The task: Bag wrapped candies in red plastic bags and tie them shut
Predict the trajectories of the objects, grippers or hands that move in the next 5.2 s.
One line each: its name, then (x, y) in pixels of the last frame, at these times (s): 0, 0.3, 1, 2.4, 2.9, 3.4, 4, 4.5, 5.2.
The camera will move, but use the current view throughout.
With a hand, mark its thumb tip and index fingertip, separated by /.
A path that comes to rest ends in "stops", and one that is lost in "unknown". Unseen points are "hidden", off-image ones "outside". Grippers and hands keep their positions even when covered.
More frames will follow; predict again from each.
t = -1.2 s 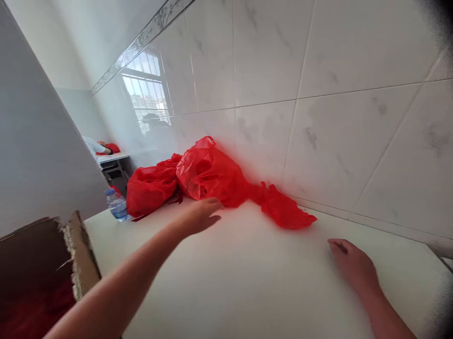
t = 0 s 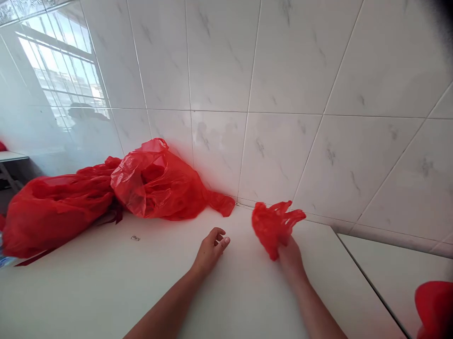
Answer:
small red plastic bag: (275, 226) (236, 239) (280, 235) hidden (292, 242) (273, 255) (258, 252) (253, 249) (262, 265)
left hand: (227, 238)/(226, 237) (229, 235)/(228, 231) (247, 216)/(249, 213) (160, 236)/(157, 234) (253, 231)/(251, 228) (258, 213)/(255, 210) (232, 232)/(233, 231) (235, 233)/(234, 236) (238, 253)/(242, 244)
right hand: (276, 241)/(274, 238) (250, 247)/(251, 242) (306, 244)/(304, 240) unknown

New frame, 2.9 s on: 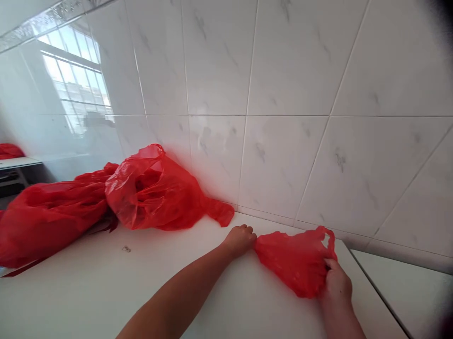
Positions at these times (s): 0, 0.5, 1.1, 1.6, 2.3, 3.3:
small red plastic bag: (297, 259) (276, 275) (258, 271) (251, 267) (260, 289) (255, 299)
left hand: (253, 244)/(252, 239) (259, 224)/(257, 219) (229, 246)/(229, 244) (231, 248)/(230, 251) (234, 271)/(239, 260) (248, 285)/(258, 298)
right hand: (321, 258)/(322, 258) (299, 248)/(296, 251) (299, 251)/(299, 244) (270, 266)/(268, 264) (307, 280)/(306, 286) unknown

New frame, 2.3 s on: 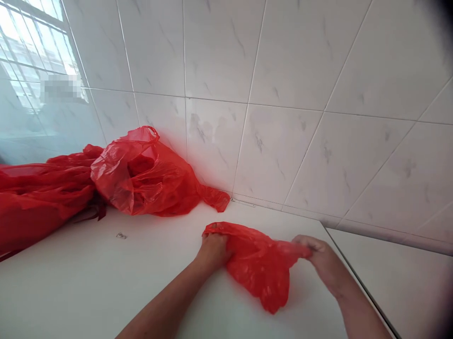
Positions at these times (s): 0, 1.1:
left hand: (235, 250)/(239, 240) (251, 259)/(259, 268)

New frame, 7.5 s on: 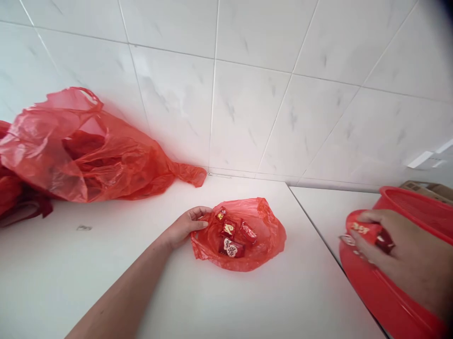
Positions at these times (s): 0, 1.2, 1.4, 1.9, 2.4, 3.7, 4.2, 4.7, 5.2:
small red plastic bag: (239, 235) (256, 208) (257, 208) (263, 220) (256, 221) (251, 227) (232, 225) (60, 255) (23, 260)
left hand: (209, 225)/(213, 214) (194, 160)/(188, 154) (215, 157)/(207, 149) (260, 188)/(256, 175) (235, 192)/(234, 196) (250, 225)/(239, 193) (221, 225)/(225, 225) (67, 227)/(84, 224) (164, 207)/(161, 193)
right hand: (342, 233)/(355, 225) (307, 174)/(306, 176) (306, 163)/(302, 173) (246, 185)/(253, 205) (259, 195)/(253, 212) (259, 196)/(256, 199) (255, 201)/(253, 201) stops

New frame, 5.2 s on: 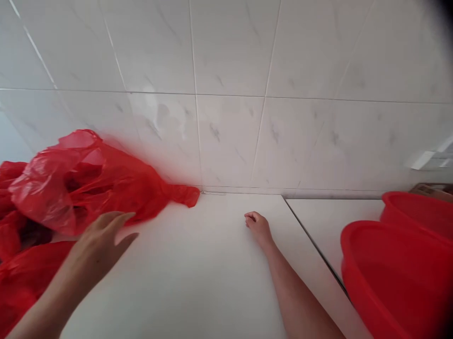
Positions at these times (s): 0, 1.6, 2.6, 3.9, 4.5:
crumpled red plastic bag: (184, 195) (184, 195) hidden (202, 230) (207, 241)
left hand: (148, 230)/(148, 216) (201, 245)/(202, 230) (208, 248)/(220, 244) (187, 223)/(194, 223) (174, 221)/(174, 221)
right hand: (245, 216)/(245, 217) (237, 257)/(232, 245) unknown

